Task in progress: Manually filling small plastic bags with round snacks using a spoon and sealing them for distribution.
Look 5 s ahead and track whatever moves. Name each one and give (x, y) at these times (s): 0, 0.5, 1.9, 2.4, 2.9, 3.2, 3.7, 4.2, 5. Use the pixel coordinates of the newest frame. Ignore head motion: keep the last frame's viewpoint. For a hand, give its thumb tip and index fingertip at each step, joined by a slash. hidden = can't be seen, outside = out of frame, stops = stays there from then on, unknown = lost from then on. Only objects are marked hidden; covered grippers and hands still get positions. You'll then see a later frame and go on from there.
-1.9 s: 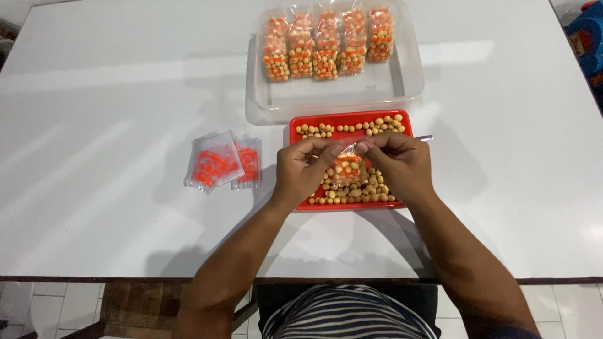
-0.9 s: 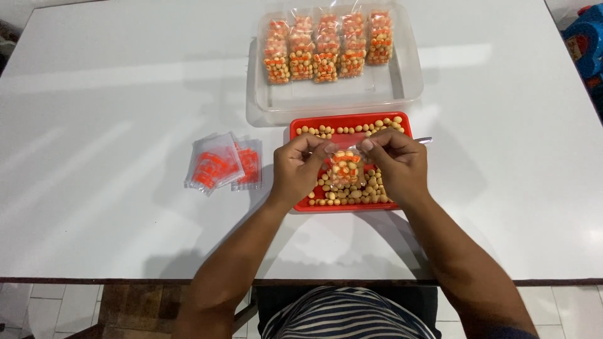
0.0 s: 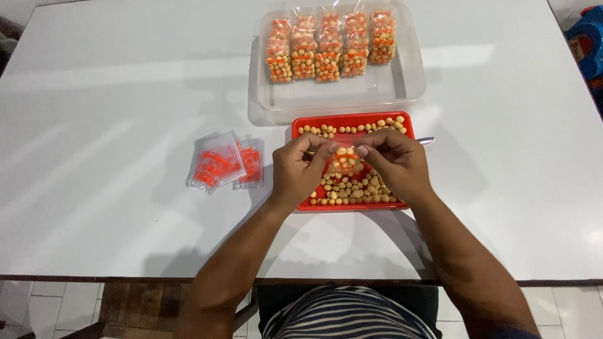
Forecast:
left hand: (336, 142)/(333, 148) (346, 151)/(345, 146) (339, 149)/(341, 152) (339, 143)/(341, 149) (335, 144)/(337, 144) (335, 142)/(337, 144) (332, 145)/(333, 143) (333, 147)/(329, 149) (339, 151)/(340, 147)
right hand: (359, 147)/(357, 144) (358, 150)/(358, 150) (360, 153)/(360, 151) (363, 147)/(361, 149) (367, 145)/(363, 143) (367, 144)/(364, 145) (366, 146)/(369, 145) (370, 146)/(373, 144) (361, 155)/(365, 146)

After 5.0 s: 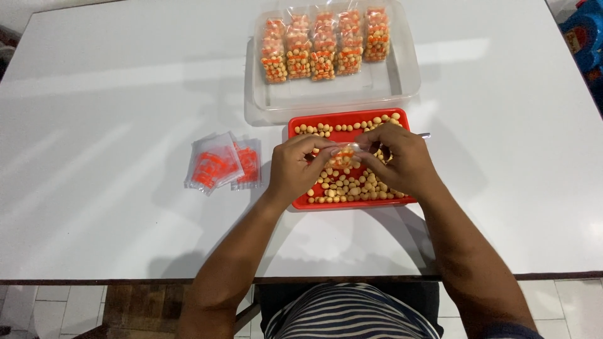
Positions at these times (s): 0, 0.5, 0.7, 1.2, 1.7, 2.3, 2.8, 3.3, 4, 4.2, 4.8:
small clear snack bag with orange print: (345, 155) (344, 158) (344, 160) (364, 113) (388, 49) (378, 55) stops
left hand: (334, 148)/(335, 145) (329, 148)/(331, 151) (326, 150)/(329, 153) (345, 111)/(342, 105) (336, 149)/(334, 140) (339, 155)/(335, 144) (339, 154)/(334, 143) (244, 138)/(236, 127) (213, 162)/(221, 165) (210, 158)/(219, 163) (203, 139)/(216, 133)
right hand: (356, 152)/(361, 143) (361, 150)/(360, 149) (361, 149)/(360, 148) (389, 98)/(385, 93) (407, 40)/(404, 45) (397, 40)/(395, 40) (396, 42)/(409, 20) (394, 113)/(406, 94) (397, 127)/(407, 108) (395, 130)/(407, 108) (392, 130)/(401, 113)

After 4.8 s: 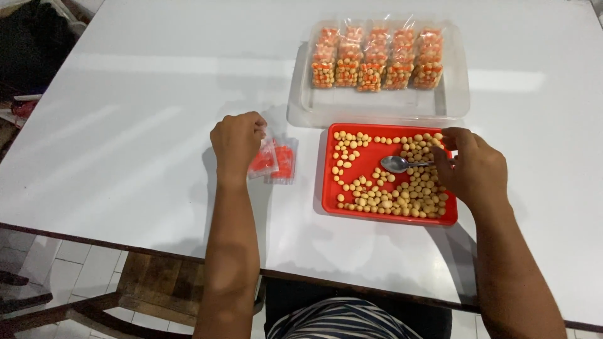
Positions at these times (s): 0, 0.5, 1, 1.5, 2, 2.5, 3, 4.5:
small clear snack bag with orange print: (263, 154) (268, 157) (339, 185) (363, 186) (379, 171) (374, 165) (367, 167) (366, 176)
left hand: (248, 130)/(261, 127) (295, 137)/(267, 146) (333, 138)/(336, 144) (378, 173)/(370, 149) (377, 168)/(373, 152) (378, 176)/(374, 159) (379, 178)/(375, 167) (376, 178)/(375, 166)
right hand: (436, 149)/(448, 134) (433, 153)/(445, 138) (362, 202)/(366, 162) (374, 178)/(386, 157) (392, 168)/(403, 146) (389, 168)/(402, 144) (394, 169)/(411, 140) (434, 157)/(433, 153)

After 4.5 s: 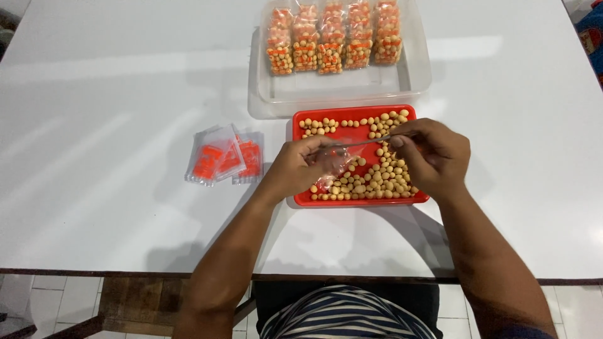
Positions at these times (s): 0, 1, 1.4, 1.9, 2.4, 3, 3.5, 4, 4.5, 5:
small clear snack bag with orange print: (332, 164) (331, 155) (334, 156) (332, 159) (322, 156) (320, 147) (314, 146) (314, 146) (310, 145) (305, 141)
metal spoon: (369, 142) (368, 137) (364, 148) (362, 155) (386, 130) (406, 140) (417, 148) (394, 164) (370, 151) (389, 142)
left hand: (342, 164)/(341, 151) (347, 173)/(335, 130) (335, 167)/(344, 146) (343, 171)/(343, 154) (342, 163)/(332, 147) (333, 150)/(324, 138) (332, 149)/(321, 137) (329, 150)/(322, 137) (329, 152)/(319, 140) (322, 149)/(308, 133)
right hand: (397, 136)/(396, 131) (399, 131)/(399, 126) (386, 149)/(384, 149) (384, 153)/(382, 154) (428, 125)/(430, 121) (419, 119)/(422, 117) (426, 134)/(427, 127) (410, 138)/(408, 137) (385, 133)/(385, 131) (414, 123)/(409, 122)

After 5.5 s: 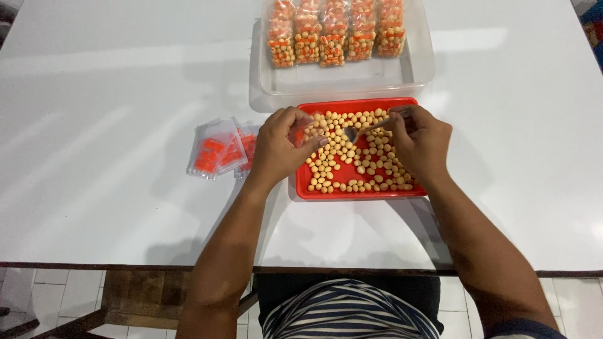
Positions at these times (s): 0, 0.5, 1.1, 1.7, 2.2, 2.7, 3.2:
small clear snack bag with orange print: (306, 131) (313, 133) (322, 138) (336, 147) (337, 146) (316, 132) (314, 127)
metal spoon: (373, 126) (381, 118) (388, 121) (377, 123) (377, 129) (417, 106) (402, 114)
left hand: (323, 141)/(309, 122) (327, 149)/(312, 126) (334, 151)/(317, 126) (352, 171)/(334, 129) (351, 165)/(346, 131) (333, 144)/(325, 130) (311, 117)/(315, 101)
right hand: (393, 112)/(392, 114) (410, 106)/(406, 103) (420, 107)/(416, 101) (408, 115)/(403, 108) (415, 125)/(406, 122) (453, 91)/(448, 88) (430, 97)/(429, 97)

